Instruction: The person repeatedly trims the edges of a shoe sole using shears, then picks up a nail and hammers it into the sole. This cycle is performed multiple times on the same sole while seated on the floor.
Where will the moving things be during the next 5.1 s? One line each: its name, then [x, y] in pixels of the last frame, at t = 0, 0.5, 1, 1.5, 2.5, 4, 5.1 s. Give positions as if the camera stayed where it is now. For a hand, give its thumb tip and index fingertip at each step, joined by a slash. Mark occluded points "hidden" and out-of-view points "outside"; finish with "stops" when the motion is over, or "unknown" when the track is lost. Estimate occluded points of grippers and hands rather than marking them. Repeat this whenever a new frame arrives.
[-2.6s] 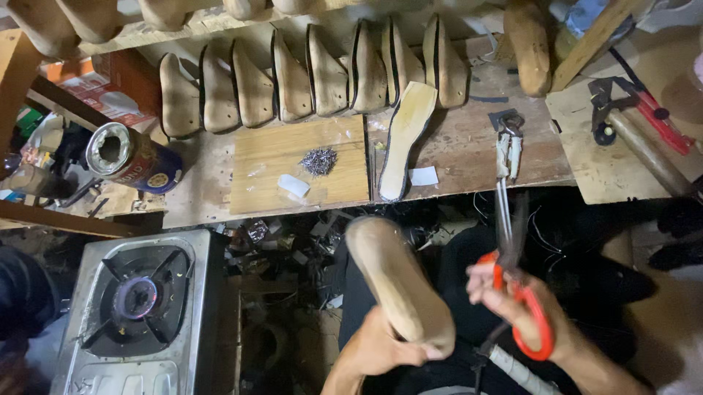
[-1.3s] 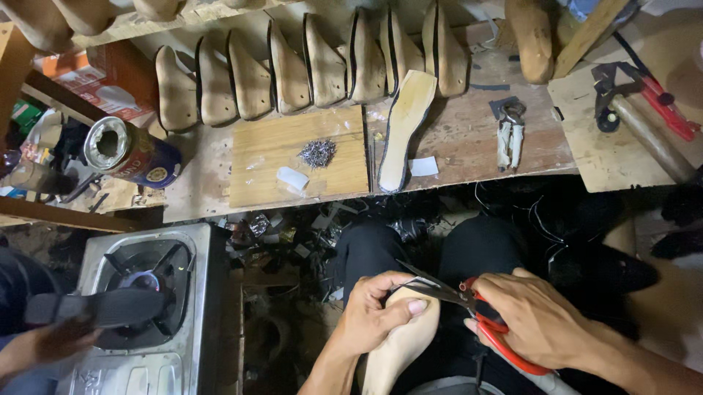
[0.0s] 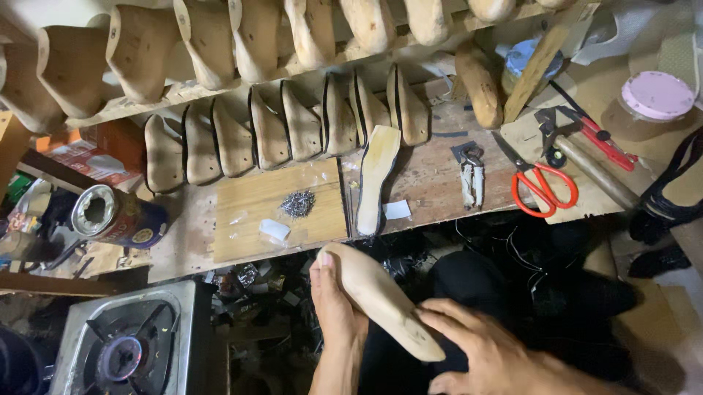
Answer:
wooden shoe last with black-edged sole: [379, 298] [451, 148] [449, 95] stops
brown wooden shoe last: [479, 84] [479, 84] [479, 84] [477, 75] [414, 301] [414, 305] [422, 319]
tan insole with black edge: [377, 178] [377, 178] [377, 178] [377, 178] [377, 178] [415, 292] [422, 308]
left hand: [325, 258]/[332, 251] [380, 285]/[378, 276] [394, 297]/[393, 293] [400, 295]/[399, 292] [400, 343]/[389, 280] [383, 316]/[369, 279] [367, 315]/[363, 300]
right hand: [440, 367]/[426, 310] [485, 187]/[481, 172] [467, 112]/[461, 117] [487, 94]/[502, 91] [410, 207]/[394, 190] [415, 310]/[409, 292] [477, 309]/[471, 284]

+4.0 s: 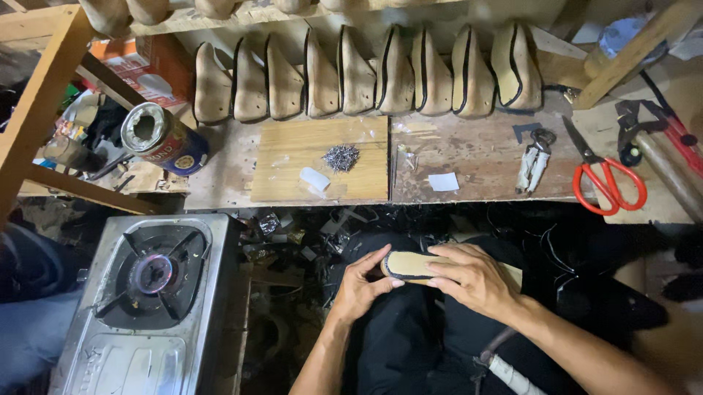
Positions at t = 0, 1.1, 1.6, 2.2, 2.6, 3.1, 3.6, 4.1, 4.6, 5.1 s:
brown wooden shoe last: [439, 279] [443, 294] [439, 289] [441, 289] stops
tan insole with black edge: [439, 267] [443, 284] [444, 278] [448, 277] [448, 275] [452, 273] [467, 279] [486, 268] [484, 271] [451, 271]
small metal nail: hidden hidden hidden hidden [356, 158] [381, 192] [392, 259] hidden hidden hidden
left hand: [399, 285]/[391, 247] [385, 280]/[382, 266] [395, 268]/[391, 258] [408, 268]/[403, 259] [411, 265]/[407, 258] [411, 263]/[406, 255] [409, 260]/[404, 252] [406, 268]/[404, 259] [408, 267]/[407, 259] [410, 257]/[402, 249]
right hand: [434, 284]/[431, 267] [496, 296]/[494, 271] [488, 254]/[494, 240] [363, 161]/[363, 155] [359, 156]/[362, 156] [383, 197]/[384, 195] [398, 259]/[387, 251] [391, 262]/[385, 255] [394, 265]/[396, 260] [486, 358]/[484, 325]

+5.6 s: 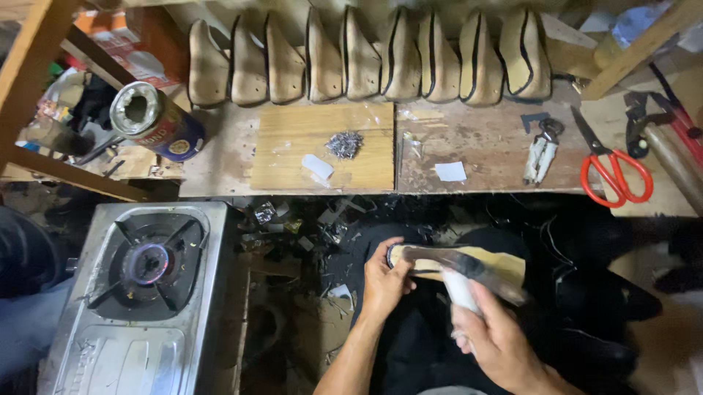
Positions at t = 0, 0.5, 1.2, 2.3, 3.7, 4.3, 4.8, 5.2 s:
brown wooden shoe last: [437, 274] [447, 277] [460, 280] [458, 344] [448, 314] [449, 313] [452, 316] [464, 321]
tan insole with black edge: [472, 264] [471, 265] [461, 265] [463, 326] [434, 303] [434, 303] [438, 308] [451, 311]
hammer with white-wrapped handle: [461, 291] [440, 275] [443, 287] hidden hidden hidden [519, 375] [519, 375]
small metal nail: hidden hidden hidden hidden hidden [352, 139] [385, 167] [467, 270]
left hand: [412, 253]/[405, 240] [411, 256]/[405, 241] [407, 257]/[402, 241] [456, 337]/[454, 294] [422, 271]/[427, 265] [424, 269]/[429, 263] [433, 269]/[435, 265] [465, 271]/[460, 259]
right hand: [462, 316]/[456, 283] [442, 302]/[438, 268] [442, 312]/[443, 297] [469, 339]/[476, 304] [350, 150]/[360, 152] [354, 140]/[358, 140] [389, 168]/[393, 173] [473, 270]/[471, 275]

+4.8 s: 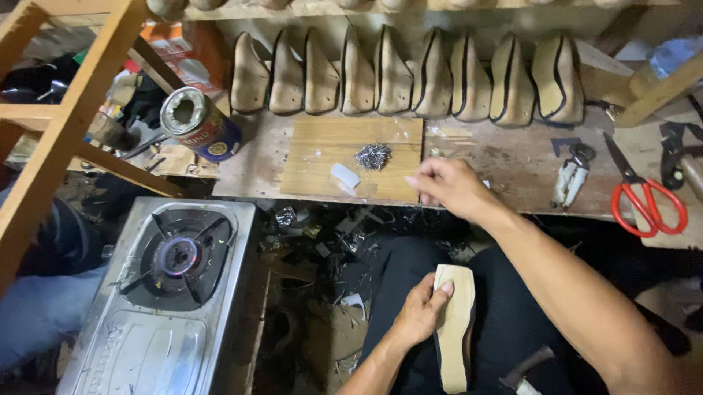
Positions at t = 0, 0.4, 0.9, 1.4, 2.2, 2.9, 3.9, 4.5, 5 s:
red-handled shears: [639, 191] [639, 191] [639, 191] [639, 191] [639, 191] [639, 191] [492, 336] [477, 347] [479, 343]
brown wooden shoe last: [466, 335] [479, 341] [479, 344] [477, 339] [478, 345] [481, 324] [422, 327] [428, 345] [434, 349]
tan insole with black edge: [453, 326] [466, 329] [464, 332] [463, 328] [465, 331] [480, 306] [418, 257] [417, 274] [421, 281]
hammer with white-wrapped handle: [525, 382] [525, 382] [525, 382] outside [549, 374] outside hidden hidden hidden
small metal nail: [409, 180] [485, 289] [473, 294] [471, 296] [469, 294] hidden hidden hidden hidden
left hand: [449, 285]/[451, 281] [482, 290]/[478, 278] [478, 300]/[479, 293] [473, 297]/[471, 295] [471, 298]/[474, 296] [494, 338]/[474, 281] [403, 269]/[416, 260] [392, 284]/[409, 272] [400, 293]/[415, 285]
right hand: [413, 181]/[417, 186] [490, 290]/[488, 295] [479, 294]/[484, 299] outside/[509, 373] [510, 364]/[516, 350] [572, 341]/[579, 319] [480, 361]/[500, 351] [471, 368]/[477, 348] [472, 365]/[480, 340]

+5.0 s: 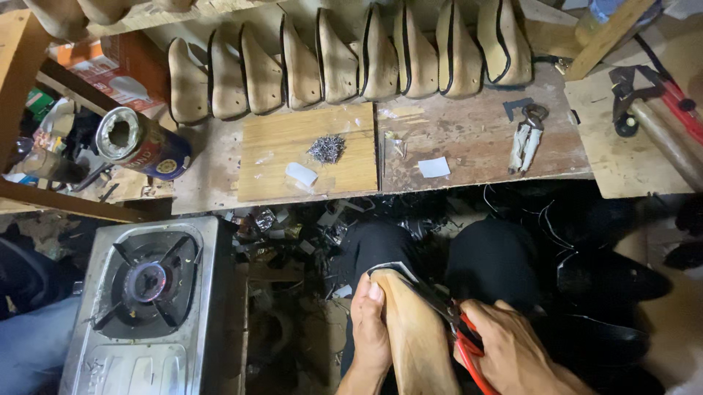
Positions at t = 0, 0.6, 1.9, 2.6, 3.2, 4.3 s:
red-handled shears: [456, 323] [457, 317] [462, 284] [457, 322] [457, 331] [545, 246]
brown wooden shoe last: [415, 335] [417, 333] [355, 273] [326, 292] [318, 298] [461, 300]
tan insole with black edge: [395, 269] [398, 269] hidden [346, 269] [333, 273] [451, 267]
left hand: [375, 285]/[391, 274] [382, 288]/[398, 276] [415, 294]/[417, 277] [386, 317]/[376, 289] [377, 327]/[372, 302] [423, 354]/[420, 308]
right hand: [458, 342]/[462, 316] [456, 333]/[473, 324] [430, 300]/[428, 299] [450, 338]/[461, 323] [454, 355]/[465, 338] [527, 259]/[508, 244]

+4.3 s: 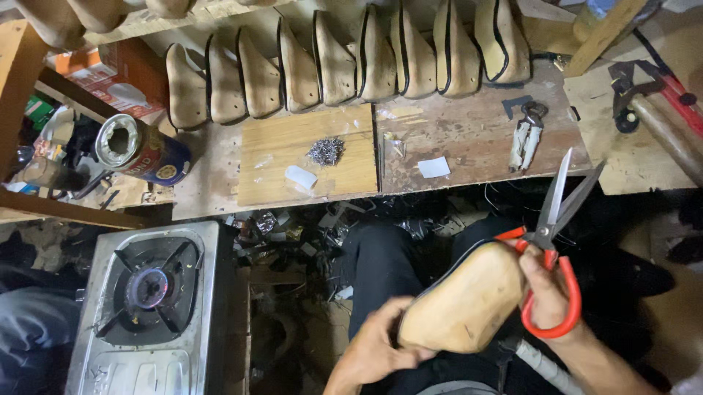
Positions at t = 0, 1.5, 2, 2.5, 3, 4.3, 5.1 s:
red-handled shears: [547, 244] [486, 316] [458, 153] [451, 149] stops
brown wooden shoe last: [464, 300] [396, 358] [401, 323] [373, 278] [512, 123] [540, 31] [544, 30]
tan insole with black edge: [453, 267] [417, 305] [395, 266] hidden hidden [526, 31] [530, 27]
left hand: [427, 355]/[422, 309] [429, 338]/[431, 322] [409, 288]/[405, 272] [306, 238]/[321, 222] [396, 248]/[394, 232] [404, 258]/[405, 254] [402, 257]/[402, 253]
right hand: [529, 258]/[510, 242] [491, 327]/[501, 314] [458, 165]/[473, 149] [428, 340]/[417, 284] [546, 167]/[515, 167] [526, 78]/[548, 50] outside

